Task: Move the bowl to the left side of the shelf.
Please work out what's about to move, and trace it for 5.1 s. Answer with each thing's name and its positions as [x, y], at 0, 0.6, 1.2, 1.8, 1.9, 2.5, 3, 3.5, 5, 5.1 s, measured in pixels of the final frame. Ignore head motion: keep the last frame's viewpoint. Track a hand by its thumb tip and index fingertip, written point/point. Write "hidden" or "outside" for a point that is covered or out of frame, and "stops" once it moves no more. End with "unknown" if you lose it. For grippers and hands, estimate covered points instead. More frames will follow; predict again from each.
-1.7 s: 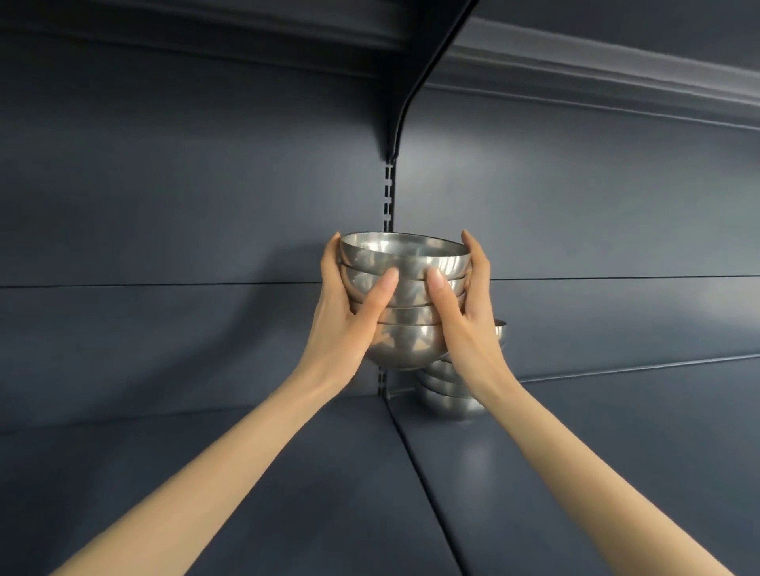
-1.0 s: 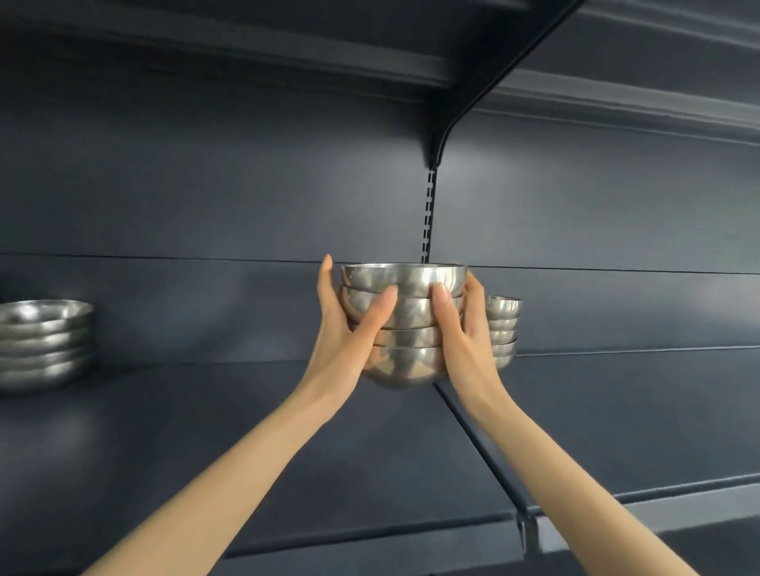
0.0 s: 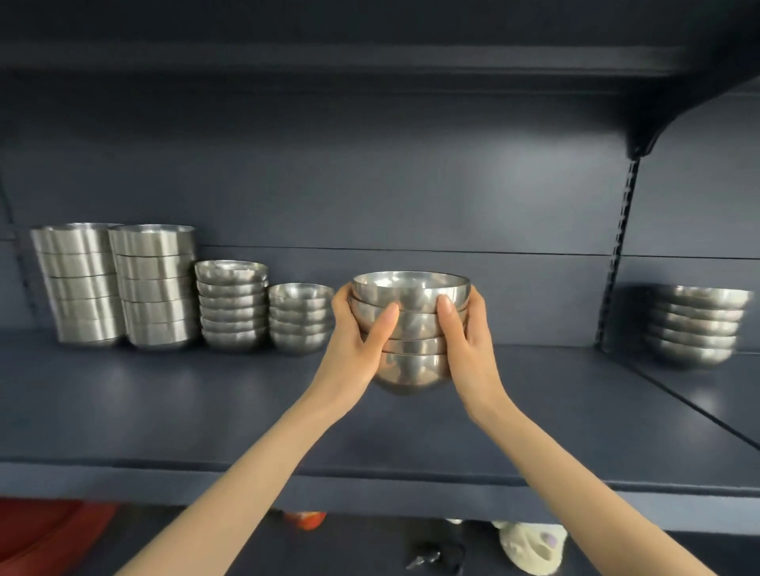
stack of four steel bowls: [411, 330] [367, 319] [315, 260] [310, 274] [310, 274] [316, 279] [315, 279] [314, 277] [307, 274] [305, 274]
left hand: [398, 307]/[373, 279] [353, 295]/[340, 279] [303, 233]/[280, 219] [293, 271]/[270, 247] [294, 289]/[267, 268] [307, 314]/[270, 288] [315, 311]/[285, 297] [310, 312]/[288, 292] [311, 313]/[269, 270] [312, 309]/[268, 257]
right hand: [436, 298]/[436, 283] [383, 297]/[391, 280] [322, 236]/[341, 227] [316, 256]/[337, 246] [316, 256]/[337, 246] [325, 263]/[348, 246] [327, 259]/[348, 246] [311, 263]/[344, 240] [304, 248]/[336, 244] [303, 248]/[335, 245]

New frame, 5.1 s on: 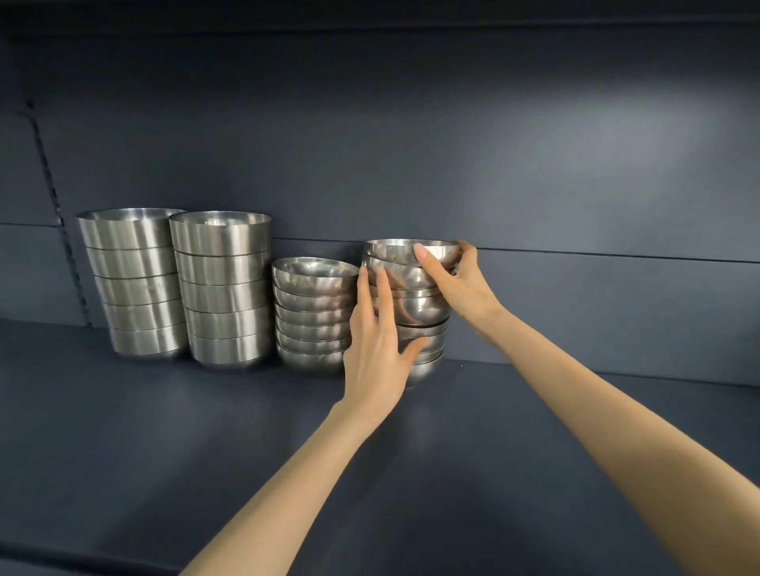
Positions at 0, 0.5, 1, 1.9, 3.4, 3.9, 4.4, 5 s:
left hand: [425, 332]/[374, 262] [419, 332]/[373, 262] [387, 387]/[376, 318] [545, 433]/[489, 358] outside outside outside outside
right hand: [414, 249]/[444, 243] [410, 255]/[449, 242] [495, 386]/[521, 317] outside outside outside outside outside

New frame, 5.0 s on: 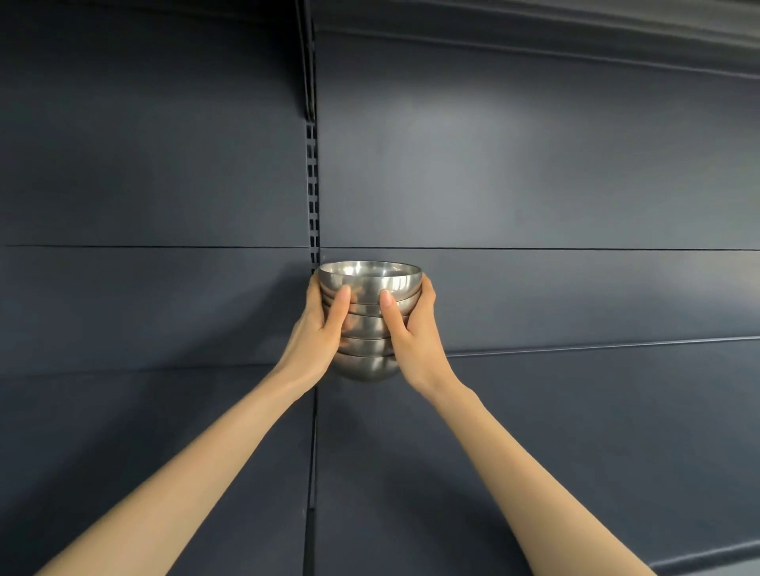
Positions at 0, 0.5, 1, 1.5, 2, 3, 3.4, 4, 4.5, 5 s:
stack of five steel bowls: [368, 319] [258, 335] outside outside outside outside outside outside outside outside
left hand: [348, 287]/[346, 275] [210, 297]/[219, 278] outside outside outside outside outside outside outside outside
right hand: [376, 290]/[403, 270] [253, 299]/[293, 275] outside/[20, 317] outside outside outside outside outside outside outside

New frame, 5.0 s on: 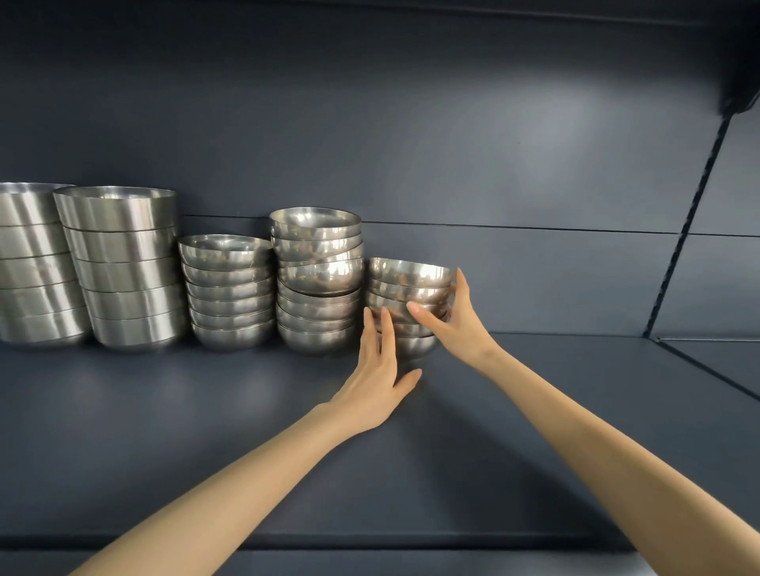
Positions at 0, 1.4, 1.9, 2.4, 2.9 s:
left hand: [419, 367]/[381, 306] [332, 282]/[270, 232] [324, 277]/[281, 235] [305, 260]/[284, 249] [300, 249]/[277, 240]
right hand: [400, 304]/[446, 271] [387, 317]/[454, 258] [319, 260]/[357, 201] [328, 263]/[346, 230] [327, 254]/[354, 223]

